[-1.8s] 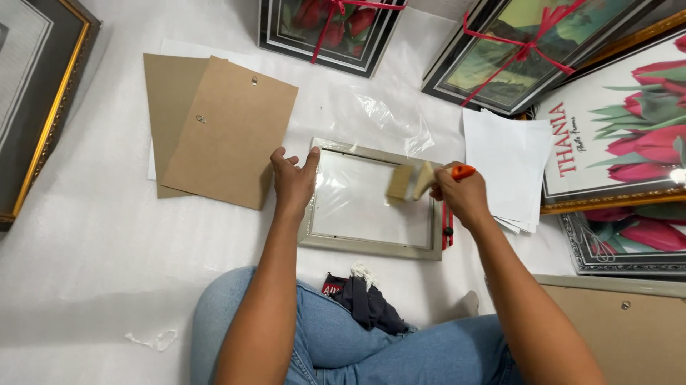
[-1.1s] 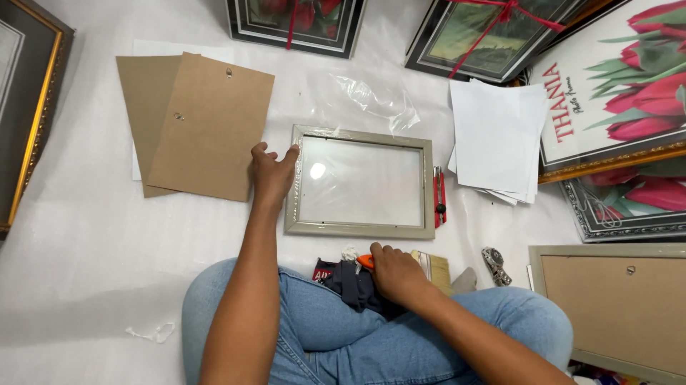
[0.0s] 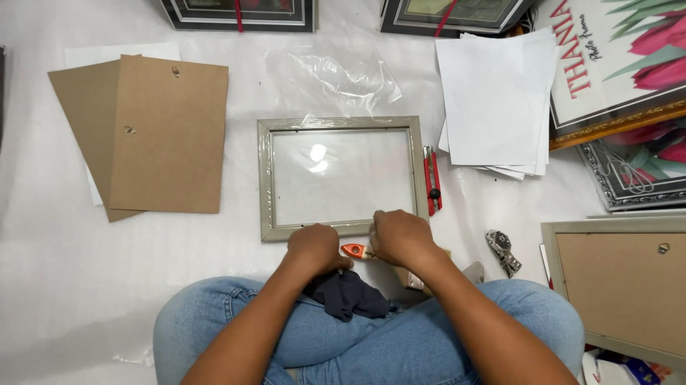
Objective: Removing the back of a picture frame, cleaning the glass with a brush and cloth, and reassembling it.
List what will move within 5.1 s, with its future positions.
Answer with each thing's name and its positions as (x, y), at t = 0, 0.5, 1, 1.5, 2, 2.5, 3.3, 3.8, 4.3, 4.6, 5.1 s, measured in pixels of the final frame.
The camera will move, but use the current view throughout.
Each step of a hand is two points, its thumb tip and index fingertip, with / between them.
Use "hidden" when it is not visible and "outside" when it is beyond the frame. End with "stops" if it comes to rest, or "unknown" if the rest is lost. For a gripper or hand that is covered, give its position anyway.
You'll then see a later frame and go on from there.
small white cloth wad: (343, 263) (338, 232) (351, 205) (353, 202) (362, 194) (377, 188) (423, 192) (312, 182) (325, 153) (321, 147) (314, 135)
left hand: (340, 260)/(326, 253) (337, 233)/(329, 239) (344, 195)/(342, 191) (348, 203)/(344, 187) (264, 155)/(252, 150) (273, 180)/(271, 166) (278, 177)/(272, 164) (275, 180)/(273, 164) (275, 182)/(274, 164) (274, 186)/(273, 166) (272, 188)/(269, 160)
right hand: (379, 236)/(384, 235) (348, 232)/(341, 224) (358, 202)/(356, 192) (362, 201)/(364, 197) (362, 205)/(360, 201) (376, 200)/(377, 198) (417, 200)/(413, 193) (319, 190)/(321, 192) (329, 160)/(329, 164) (335, 154)/(335, 154) (318, 147)/(316, 148)

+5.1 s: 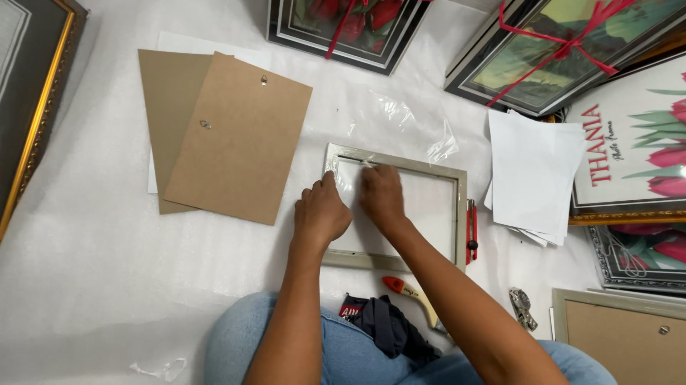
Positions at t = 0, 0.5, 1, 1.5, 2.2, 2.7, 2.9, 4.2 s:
small white cloth wad: (367, 166) hidden hidden hidden (352, 187) (451, 194) (391, 188) (415, 224)
left hand: (332, 209)/(328, 180) (334, 204)/(322, 174) (328, 207)/(320, 170) (332, 210)/(319, 167) (336, 208)/(323, 167) (330, 203)/(318, 167) (330, 203)/(319, 166) (415, 231)/(421, 215)
right hand: (369, 178)/(366, 179) (356, 220)/(354, 219) (414, 242)/(412, 241) (336, 231)/(337, 231) (359, 192)/(360, 194) (452, 198)/(451, 196) (394, 195)/(390, 194) (426, 227)/(419, 227)

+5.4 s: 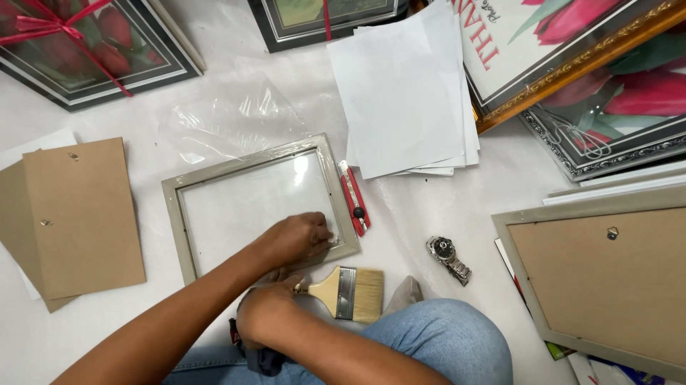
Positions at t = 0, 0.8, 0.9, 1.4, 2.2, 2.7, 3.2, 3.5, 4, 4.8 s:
small white cloth wad: (332, 237) (285, 186) (265, 169) (264, 258) (219, 240) (219, 243) (210, 184) (217, 252) (174, 200) (204, 198)
left hand: (326, 241)/(328, 235) (278, 195)/(280, 191) (258, 179)/(261, 172) (254, 267)/(259, 253) (208, 248)/(209, 241) (207, 249)/(207, 244) (196, 194)/(196, 187) (207, 260)/(210, 258) (174, 200)/(175, 209) (205, 197)/(205, 203)
right hand: (261, 341)/(266, 310) (248, 341)/(258, 303) (248, 341)/(257, 308) (239, 334)/(254, 305) (241, 303)/(250, 281) (245, 301)/(255, 284) (248, 296)/(257, 279) (254, 296)/(257, 281) (254, 316)/(257, 292) (259, 319)/(260, 297)

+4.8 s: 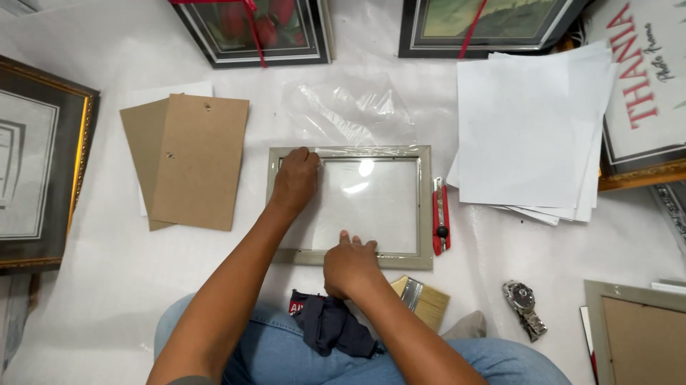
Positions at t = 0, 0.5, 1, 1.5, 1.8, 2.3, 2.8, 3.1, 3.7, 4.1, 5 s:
small white cloth wad: (320, 163) hidden hidden hidden hidden (339, 160) (249, 218) (237, 228) stops
plain olive-tan cardboard sheet: (144, 150) (144, 150) (144, 150) (144, 150) (144, 150) (144, 150) (144, 150) (144, 138) (146, 135) (141, 138) (74, 183)
brown backing board with metal hangers: (199, 161) (199, 161) (199, 161) (199, 161) (199, 161) (199, 161) (199, 161) (199, 161) (199, 161) (199, 161) (173, 139)
left hand: (315, 163)/(314, 169) (400, 192)/(399, 192) (403, 219)/(401, 223) (306, 216)/(305, 217) (332, 180)/(331, 182) (341, 165)/(340, 163) (253, 210)/(255, 200) (162, 206)/(151, 204) (169, 219)/(172, 218) (180, 222)/(173, 225) (34, 241)/(50, 235)
right hand: (336, 283)/(339, 264) (331, 281)/(338, 258) (326, 288)/(336, 276) (328, 262)/(338, 278) (319, 267)/(337, 282) (371, 189)/(378, 213) (370, 181)/(380, 205) (366, 189)/(378, 211) (358, 195)/(367, 205) (356, 199)/(364, 203) (355, 204)/(364, 206)

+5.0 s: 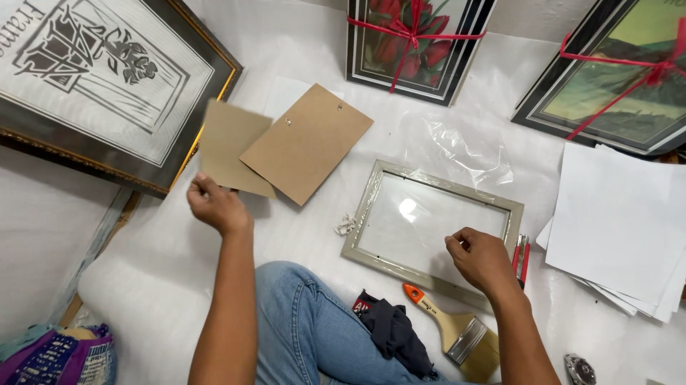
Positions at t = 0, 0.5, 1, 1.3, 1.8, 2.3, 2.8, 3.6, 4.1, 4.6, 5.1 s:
plain olive-tan cardboard sheet: (234, 147) (354, 280) (446, 247) (446, 244) (439, 244) (447, 243) stops
brown backing board with metal hangers: (307, 142) (326, 156) stops
clear plastic film: (461, 151) (461, 151) (461, 151) (461, 151) (461, 151) (461, 151) (461, 151) (461, 151) (483, 166) (483, 188) (448, 225)
left hand: (196, 177)/(204, 177) (273, 205)/(281, 208) (391, 184)/(388, 186) (398, 211)/(393, 204) (392, 218)/(376, 196) (396, 226)/(375, 216) (396, 226)/(376, 214) (399, 221)/(376, 205) (440, 140)/(446, 130) (449, 167)/(449, 162) (409, 250)/(418, 242)
right hand: (453, 244)/(453, 250) (470, 211)/(441, 212) (531, 243)/(531, 228) (519, 248)/(531, 232) (491, 261)/(504, 242) (454, 278)/(479, 252) (455, 279)/(478, 251) (455, 276)/(476, 247) (435, 267)/(437, 253) (452, 247)/(458, 228) (453, 264)/(453, 235)

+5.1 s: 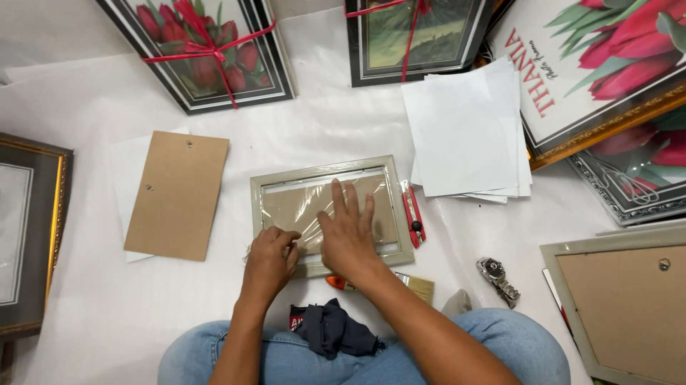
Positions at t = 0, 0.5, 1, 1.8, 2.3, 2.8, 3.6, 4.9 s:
clear plastic film: (313, 209) (326, 210) (326, 217) (324, 212) (327, 214) (328, 211) stops
left hand: (293, 249)/(297, 236) (316, 270)/(297, 227) (294, 258)/(294, 251) (298, 248)/(298, 245) (284, 254)/(291, 252) (298, 259)/(293, 261) (341, 289)/(346, 238) (279, 245)/(281, 232)
right hand: (333, 242)/(322, 215) (344, 265)/(345, 235) (345, 260)/(351, 239) (338, 251)/(335, 230) (365, 245)/(361, 244) (356, 232)/(355, 223) (339, 202)/(364, 174) (341, 251)/(336, 232)

